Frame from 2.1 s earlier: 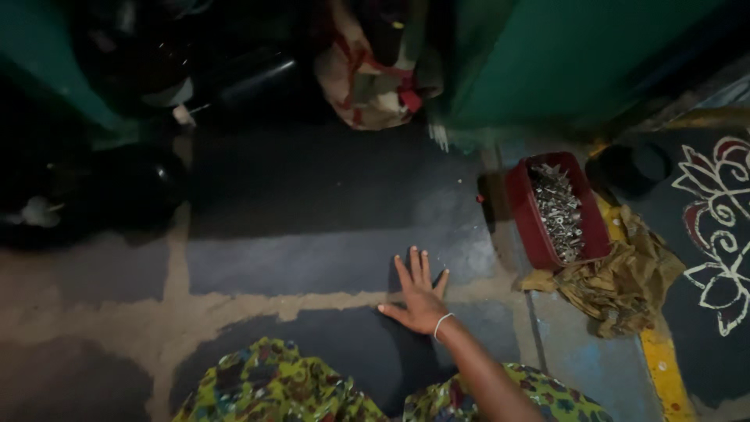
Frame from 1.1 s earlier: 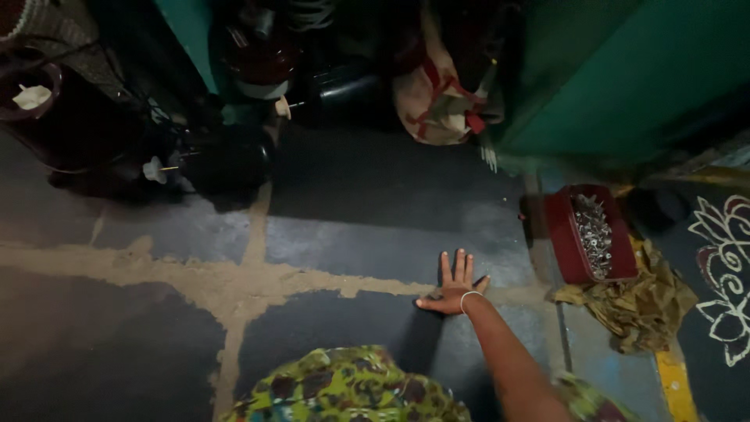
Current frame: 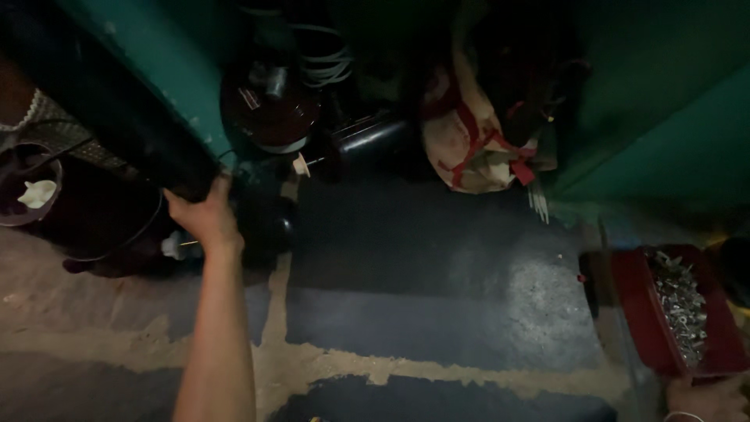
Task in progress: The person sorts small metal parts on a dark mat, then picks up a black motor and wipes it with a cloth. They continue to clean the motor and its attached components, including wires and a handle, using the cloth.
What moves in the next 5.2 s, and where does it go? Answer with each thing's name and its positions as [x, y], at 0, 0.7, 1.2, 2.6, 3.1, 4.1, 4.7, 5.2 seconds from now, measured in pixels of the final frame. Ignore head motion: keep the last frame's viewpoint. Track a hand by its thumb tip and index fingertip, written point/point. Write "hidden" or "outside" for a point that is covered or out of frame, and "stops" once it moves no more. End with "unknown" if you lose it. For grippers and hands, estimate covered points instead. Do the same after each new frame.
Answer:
black fan motor with yellow oval on its stand: [158, 150] [308, 288] [304, 297] [329, 290] [351, 273] [341, 274] [401, 241] [383, 204]
yellowish-brown cloth: [709, 396] [523, 305] [504, 300] [485, 315] [475, 315] [463, 291] [424, 313] [354, 258]
left hand: [229, 175]/[180, 159] [356, 328]/[348, 278] [325, 310]/[332, 299] [371, 298]/[372, 299] [399, 303]/[391, 288] [381, 290]/[381, 285] [391, 298]/[399, 284] [387, 295]/[399, 283]
right hand: [657, 365]/[661, 377] [529, 334]/[548, 313] [514, 307]/[516, 296] [489, 323]/[497, 305] [456, 325]/[463, 321] [467, 319]/[474, 298] [386, 346]/[400, 307] [337, 311]/[330, 268]

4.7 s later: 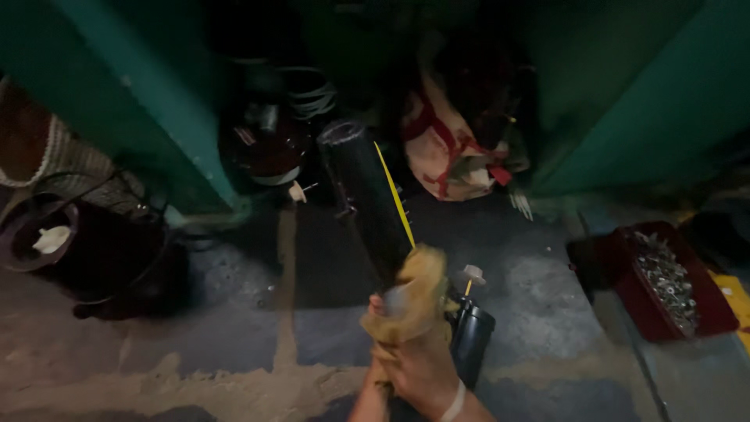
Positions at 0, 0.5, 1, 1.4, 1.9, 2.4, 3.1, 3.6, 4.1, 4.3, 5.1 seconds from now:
black fan motor with yellow oval on its stand: [390, 252] [366, 218] [382, 209] [367, 264] [368, 268] [360, 277] [325, 275] [333, 276] stops
yellowish-brown cloth: [412, 295] [355, 245] [375, 240] [382, 193] [395, 267] [399, 290] [428, 298] [462, 329] [455, 303] [443, 294] [471, 314]
left hand: [387, 305]/[393, 292] [382, 300]/[392, 289] [348, 300]/[377, 271] [365, 311]/[379, 276] [360, 298]/[356, 267] [347, 300]/[347, 269] [349, 276]/[322, 270] [357, 275]/[328, 265] [358, 279]/[328, 273] stops
right hand: [384, 340]/[393, 300] [335, 309]/[325, 268] [347, 289]/[336, 255] [399, 216]/[376, 227] [397, 273]/[392, 283] [384, 305]/[390, 308] [446, 311]/[443, 304] [472, 349]/[467, 327] [449, 313]/[447, 292] [435, 317]/[428, 299] [478, 334]/[464, 319]

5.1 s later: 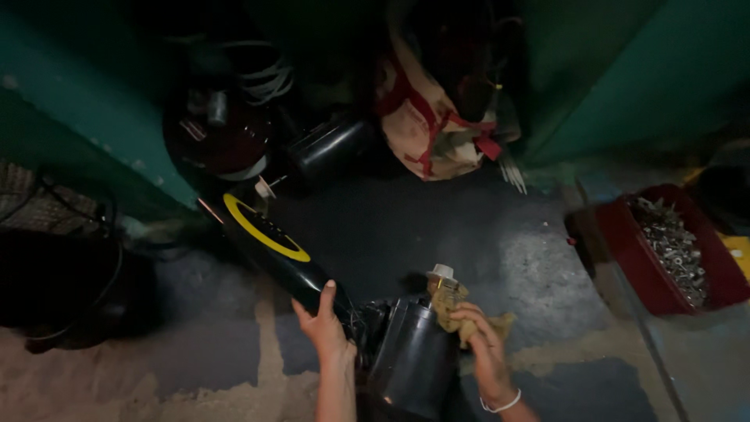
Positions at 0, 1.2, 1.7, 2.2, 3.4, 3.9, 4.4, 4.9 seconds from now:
black fan motor with yellow oval on its stand: [307, 284] [312, 283] [319, 280] [303, 295] [298, 307] [299, 307] [301, 309] [314, 310]
yellowish-brown cloth: [459, 312] [480, 287] [452, 280] [472, 307] [388, 333] [455, 321] [402, 270] [479, 313]
left hand: [332, 284]/[305, 278] [339, 286]/[307, 273] [347, 288]/[315, 271] [327, 289]/[302, 287] [315, 296]/[294, 301] [318, 296]/[297, 304] [321, 302]/[353, 292] [323, 304]/[362, 291]
right hand: [469, 332]/[452, 317] [490, 277]/[479, 264] [457, 265]/[452, 267] [507, 257]/[485, 253] [397, 355]/[389, 328] [454, 273]/[451, 261] [386, 309]/[387, 279] [456, 281]/[443, 274]

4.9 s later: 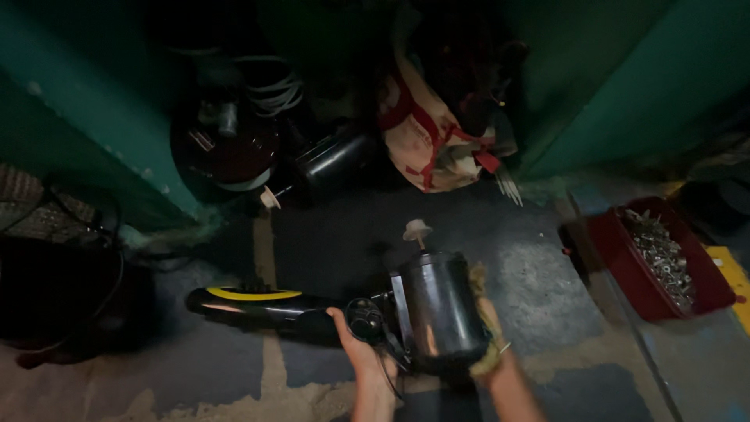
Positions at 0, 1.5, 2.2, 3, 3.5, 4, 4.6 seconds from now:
black fan motor with yellow oval on its stand: [319, 319] [316, 317] [320, 319] [345, 314] [634, 230] [677, 253] [679, 263]
yellowish-brown cloth: [483, 322] [398, 315] [414, 302] [501, 330] [542, 390] [501, 379] [519, 336]
left hand: [328, 313]/[366, 300] [352, 306]/[358, 301] [345, 309]/[357, 308] [395, 310]/[380, 299] [637, 280]/[584, 247] [670, 287]/[648, 243] [412, 204]/[371, 201]
right hand: [459, 290]/[446, 283] [418, 351]/[396, 322] [428, 361]/[403, 325] [488, 312]/[485, 318] [538, 351]/[536, 322] [520, 362]/[520, 344] [532, 354]/[526, 311]

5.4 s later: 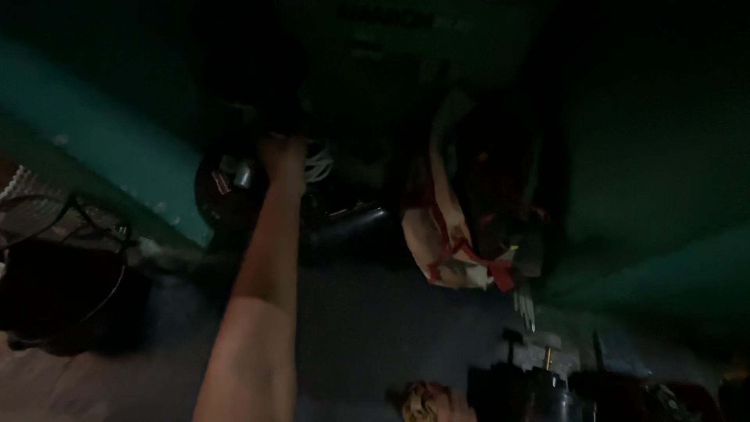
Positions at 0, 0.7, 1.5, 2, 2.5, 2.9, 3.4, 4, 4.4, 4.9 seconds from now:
black fan motor with red stripe and white cord: [307, 188] [318, 268] [242, 386] [282, 362] [293, 368] [293, 373] [265, 412] [281, 419] outside [284, 403]
yellowish-brown cloth: [418, 402] [412, 406] outside [395, 396] [400, 397] outside outside [383, 400] [418, 366] outside
left hand: [307, 131]/[277, 128] [318, 285]/[304, 253] outside/[226, 370] [268, 385]/[292, 360] [273, 392]/[307, 365] [268, 403]/[306, 381] [339, 399]/[318, 383] [357, 402]/[347, 394] [357, 400]/[345, 398] [361, 389]/[347, 386]
right hand: [422, 389]/[434, 374] [421, 417]/[420, 383] [439, 421]/[456, 400] outside/[364, 403] outside outside outside/[392, 419] outside/[389, 378] [415, 371]/[418, 347] outside

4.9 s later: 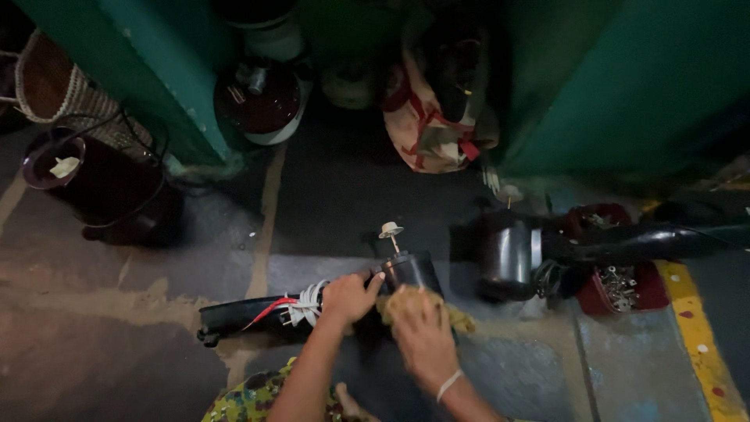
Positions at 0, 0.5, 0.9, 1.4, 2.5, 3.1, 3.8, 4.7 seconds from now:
yellowish-brown cloth: [416, 302] [445, 297] [414, 244] [481, 283] [436, 284] [413, 294] [416, 291] [399, 316]
left hand: [383, 277]/[369, 282] [402, 308]/[368, 285] [395, 302]/[369, 279] [403, 307]/[374, 282] [397, 308]/[372, 257] [398, 307]/[376, 260] [388, 302]/[375, 259] [382, 259]/[373, 269]
right hand: [400, 330]/[396, 299] [402, 249]/[410, 256] [375, 259]/[379, 255] [486, 240]/[478, 250] [434, 270]/[427, 261] [431, 323]/[421, 295] [400, 318]/[391, 290] [399, 336]/[392, 304]

